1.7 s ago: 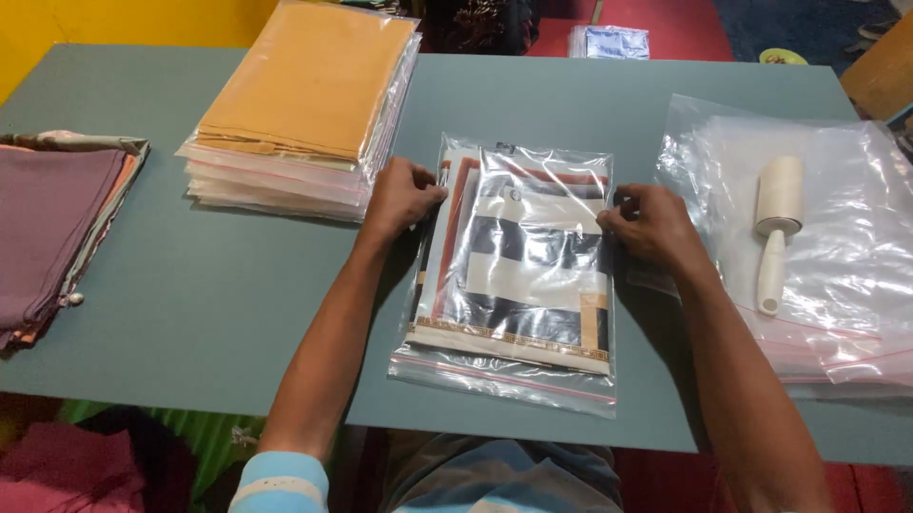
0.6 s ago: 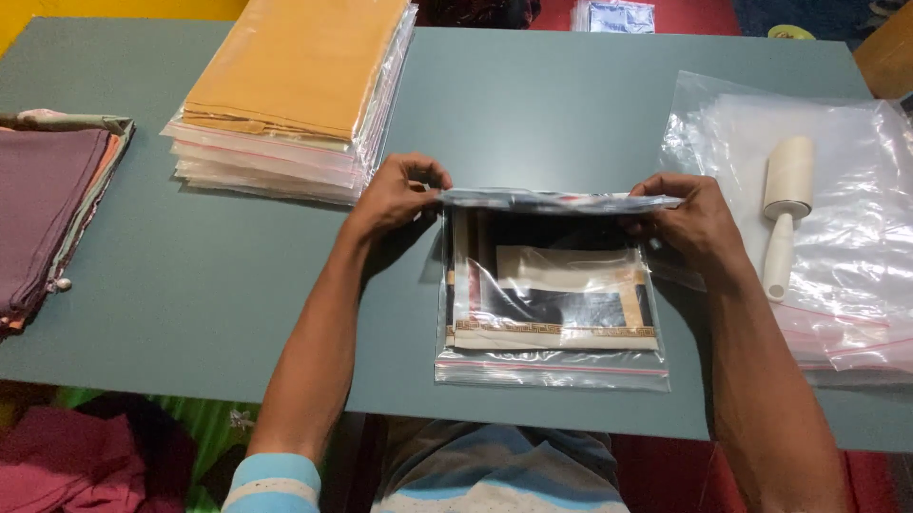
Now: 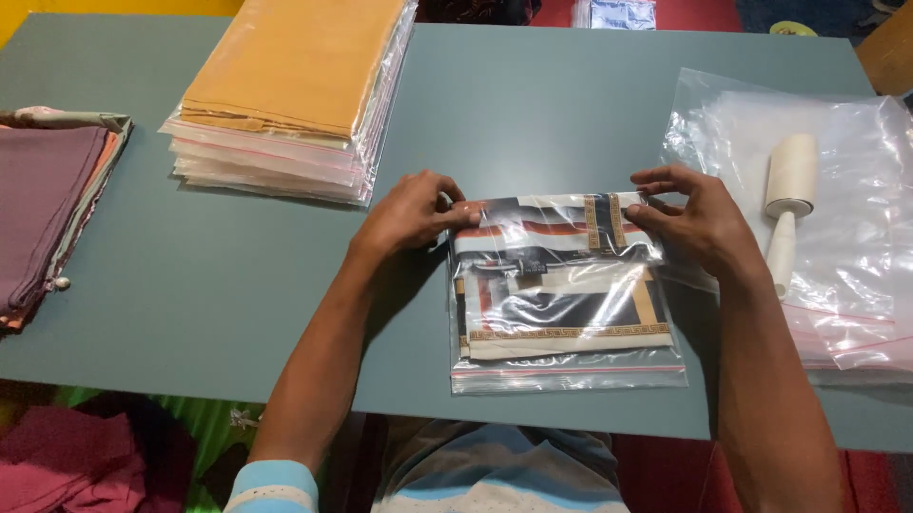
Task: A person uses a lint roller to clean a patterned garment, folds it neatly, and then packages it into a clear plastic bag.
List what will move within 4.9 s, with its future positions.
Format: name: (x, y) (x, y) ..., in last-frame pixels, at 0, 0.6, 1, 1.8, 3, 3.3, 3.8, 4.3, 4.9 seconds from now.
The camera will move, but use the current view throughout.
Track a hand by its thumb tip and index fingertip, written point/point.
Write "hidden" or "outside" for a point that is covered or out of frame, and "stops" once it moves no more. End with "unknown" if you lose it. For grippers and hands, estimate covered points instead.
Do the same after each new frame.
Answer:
striped garment in clear zip bag: (562, 278) (531, 251) (523, 253) (525, 254) (508, 260) (513, 235) (511, 230) stops
left hand: (483, 217)/(461, 213) (517, 203)/(511, 159) (515, 205)/(511, 163) (491, 199)/(473, 153) (435, 227)/(433, 176) (446, 213)/(447, 156) (406, 186)/(447, 167) (490, 195)/(490, 156) (486, 196)/(490, 164)
right hand: (627, 214)/(631, 184) (526, 202)/(520, 161) (518, 208)/(512, 171) (567, 190)/(572, 145) (604, 268)/(615, 215) (614, 249)/(631, 199) (615, 239)/(589, 229) (500, 230)/(498, 184) (488, 228)/(486, 185)

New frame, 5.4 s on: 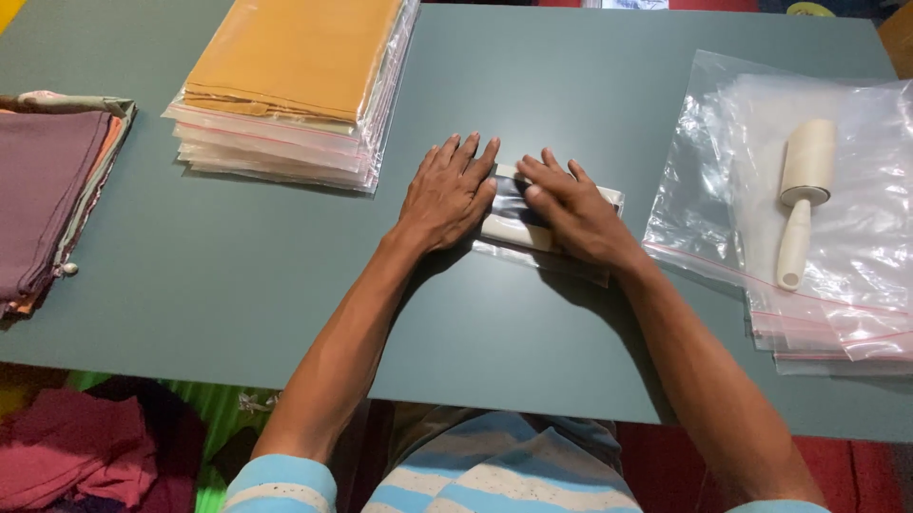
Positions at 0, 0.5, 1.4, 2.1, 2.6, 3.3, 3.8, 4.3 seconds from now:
striped garment in clear zip bag: (516, 214) (522, 220) (528, 208) (540, 217) (536, 197) (535, 238) (531, 237) (526, 228)
left hand: (492, 184)/(498, 145) (505, 205)/(488, 159) (502, 213)/(471, 210) (519, 221)/(506, 211) (534, 210)/(503, 154) (516, 193)/(508, 151) (494, 137)/(474, 110) (498, 177)/(485, 140)
right hand: (529, 195)/(514, 163) (569, 178)/(555, 153) (588, 224)/(595, 233) (579, 197)/(587, 192) (578, 220)/(575, 197) (589, 171)/(622, 139) (550, 155)/(567, 122) (506, 218)/(506, 172)

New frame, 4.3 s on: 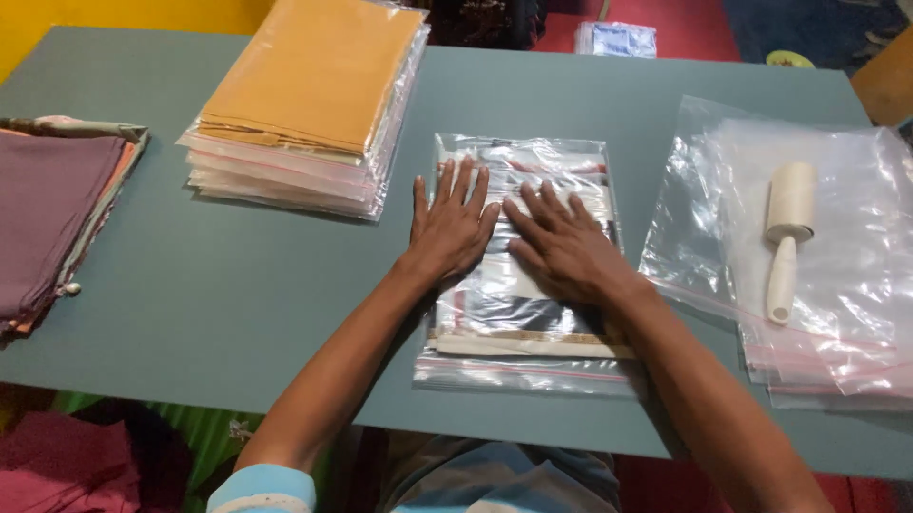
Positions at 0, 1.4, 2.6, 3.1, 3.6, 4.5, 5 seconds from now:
striped garment in clear zip bag: (524, 256) (546, 177) (542, 174) (540, 181) (527, 211) (516, 245) (506, 246)
left hand: (497, 208)/(484, 172) (460, 260)/(468, 188) (454, 263)/(444, 174) (451, 275)/(471, 227) (516, 287)/(510, 222) (418, 252)/(420, 249) (425, 229)/(430, 225)
right hand: (505, 246)/(504, 202) (514, 280)/(486, 270) (594, 298)/(557, 270) (626, 304)/(626, 293) (538, 326)/(527, 264) (609, 258)/(612, 253) (587, 248)/(589, 247)

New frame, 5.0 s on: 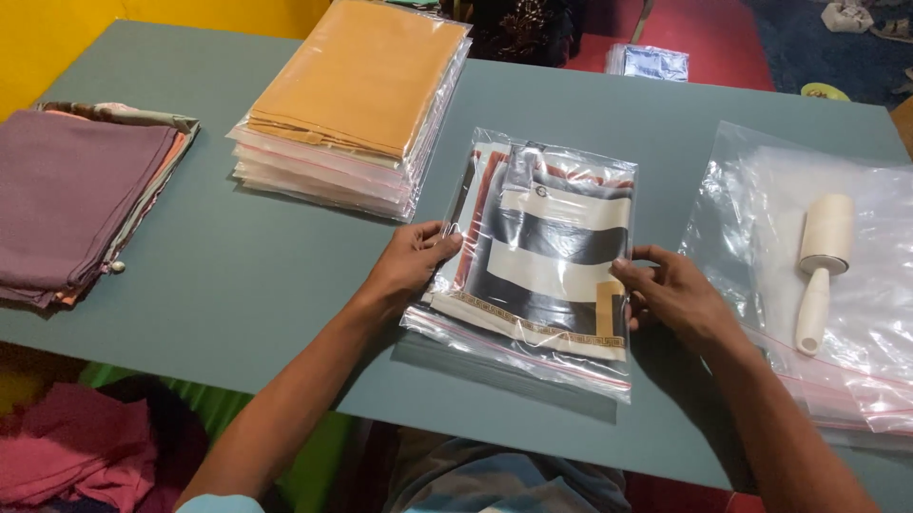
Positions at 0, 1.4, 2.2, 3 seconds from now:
striped garment in clear zip bag: (536, 256) (349, 116) (372, 105) (372, 76)
left hand: (460, 234)/(463, 231) (280, 75)/(292, 43) (395, 192)/(397, 150) (367, 82)/(382, 131)
right hand: (618, 264)/(618, 264) (426, 142)/(418, 103) (493, 229)/(488, 203) (497, 229)/(490, 210)

